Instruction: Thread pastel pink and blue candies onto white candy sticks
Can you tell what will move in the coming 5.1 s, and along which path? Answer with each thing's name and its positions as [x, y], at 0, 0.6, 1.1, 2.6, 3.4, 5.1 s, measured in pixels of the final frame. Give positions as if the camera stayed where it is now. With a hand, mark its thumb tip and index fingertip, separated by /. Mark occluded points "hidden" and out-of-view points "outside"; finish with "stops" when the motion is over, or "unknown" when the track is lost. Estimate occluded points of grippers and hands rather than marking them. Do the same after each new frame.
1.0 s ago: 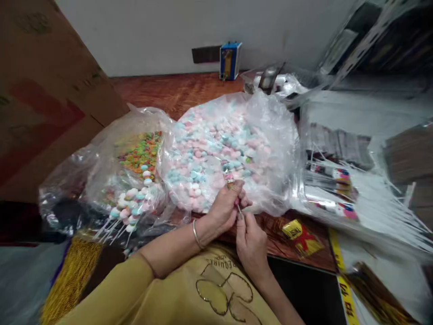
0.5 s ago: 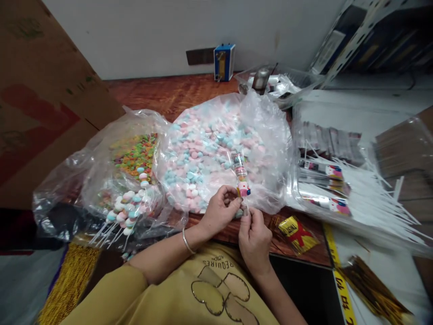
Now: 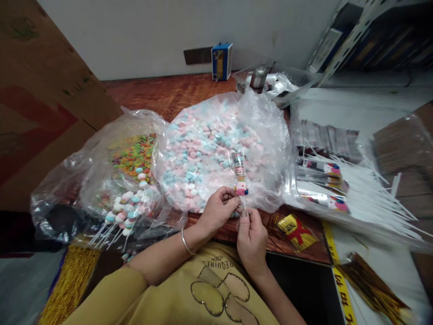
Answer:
candy skewer in printed clear wrapper: [240, 177] [233, 179] [235, 180] [230, 183] [234, 184] [237, 183]
left hand: [242, 198]/[237, 198] [239, 206]/[236, 209] [237, 205]/[242, 195] [229, 195]/[232, 198] [234, 197]/[234, 201] [237, 194]/[233, 194]

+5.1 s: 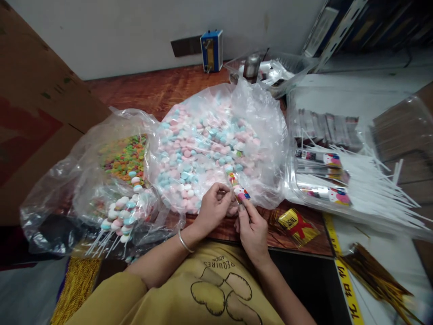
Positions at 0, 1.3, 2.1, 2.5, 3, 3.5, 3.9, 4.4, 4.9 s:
candy skewer in printed clear wrapper: [234, 181] [233, 175] [229, 178] [231, 180] [232, 177] [227, 179] [225, 178] [231, 177] [231, 180]
left hand: [234, 194]/[231, 194] [240, 195]/[241, 204] [241, 195]/[236, 205] [238, 192]/[234, 202] [240, 195]/[237, 206] [237, 193]/[236, 198] [238, 194]/[233, 199] [239, 196]/[234, 202] [241, 200]/[236, 198]

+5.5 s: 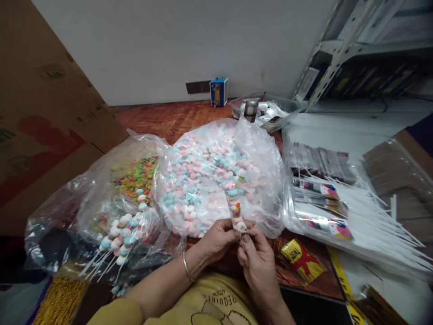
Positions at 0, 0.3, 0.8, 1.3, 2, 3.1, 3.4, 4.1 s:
candy skewer in printed clear wrapper: [235, 208] [229, 202] [230, 206] [229, 198] [240, 209] [261, 225] [261, 221] [259, 220]
left hand: [246, 234]/[247, 231] [243, 226]/[243, 227] [246, 227]/[244, 226] [241, 223]/[234, 223] [234, 220]/[232, 229] [235, 228]/[242, 228] [241, 229]/[242, 231] [244, 232]/[246, 229]
right hand: [243, 235]/[239, 233] [240, 235]/[237, 229] [240, 238]/[236, 242] [257, 251]/[252, 255] [278, 250]/[275, 250] [241, 237]/[241, 243] [245, 236]/[245, 243] [242, 233]/[243, 238]

